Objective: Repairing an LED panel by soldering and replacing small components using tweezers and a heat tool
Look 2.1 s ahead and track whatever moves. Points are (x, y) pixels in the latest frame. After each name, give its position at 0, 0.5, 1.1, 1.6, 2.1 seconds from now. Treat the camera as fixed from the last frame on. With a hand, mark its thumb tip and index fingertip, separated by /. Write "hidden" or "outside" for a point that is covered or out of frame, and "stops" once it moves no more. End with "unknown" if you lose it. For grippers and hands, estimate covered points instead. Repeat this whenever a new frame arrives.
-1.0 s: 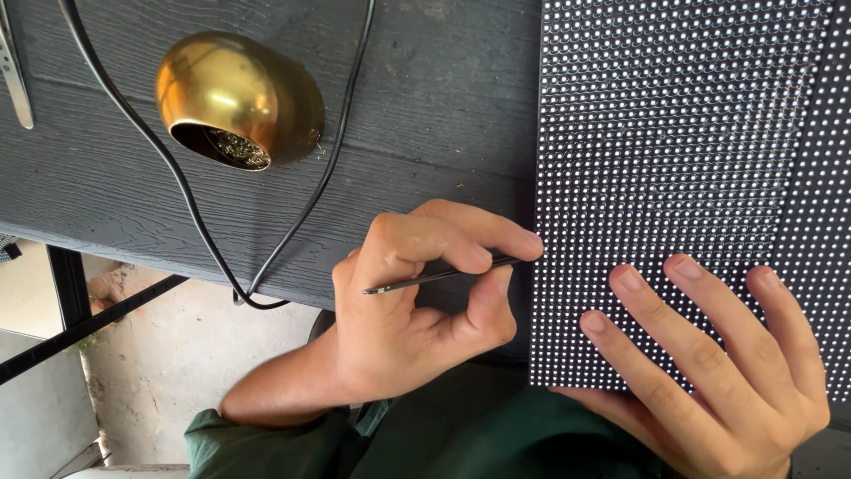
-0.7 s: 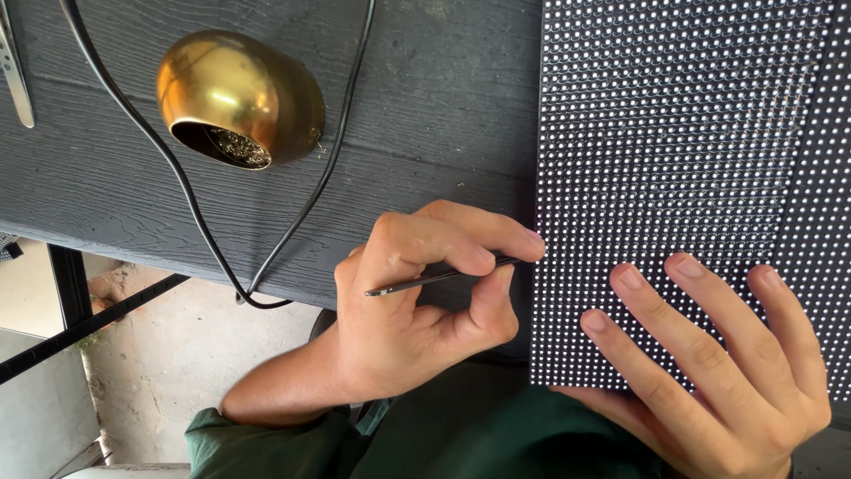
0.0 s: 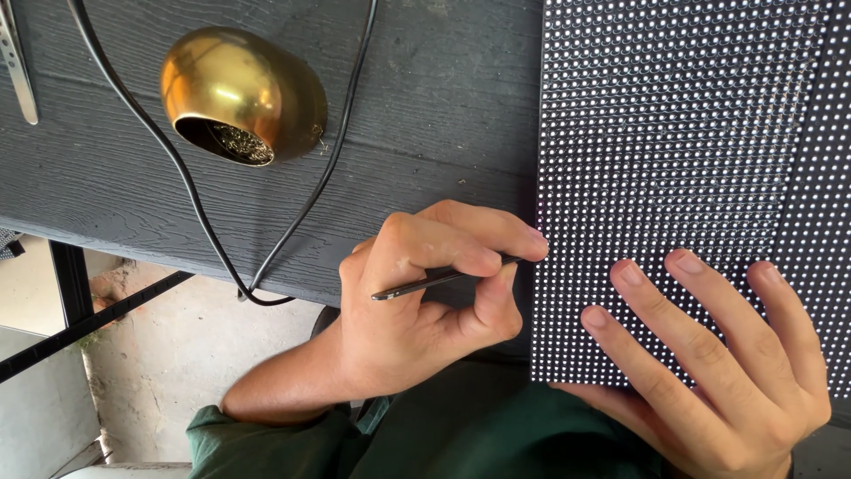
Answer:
black tweezers: (445, 277) (450, 276) (454, 172) (528, 189) (457, 287)
left hand: (513, 273)/(479, 266) (517, 272)/(480, 260) (496, 229)/(478, 107) (527, 213)/(530, 117) (526, 272)/(494, 276)
right hand: (554, 377)/(594, 305) (557, 379)/(595, 310) (565, 415)/(630, 339) outside outside/(710, 430)

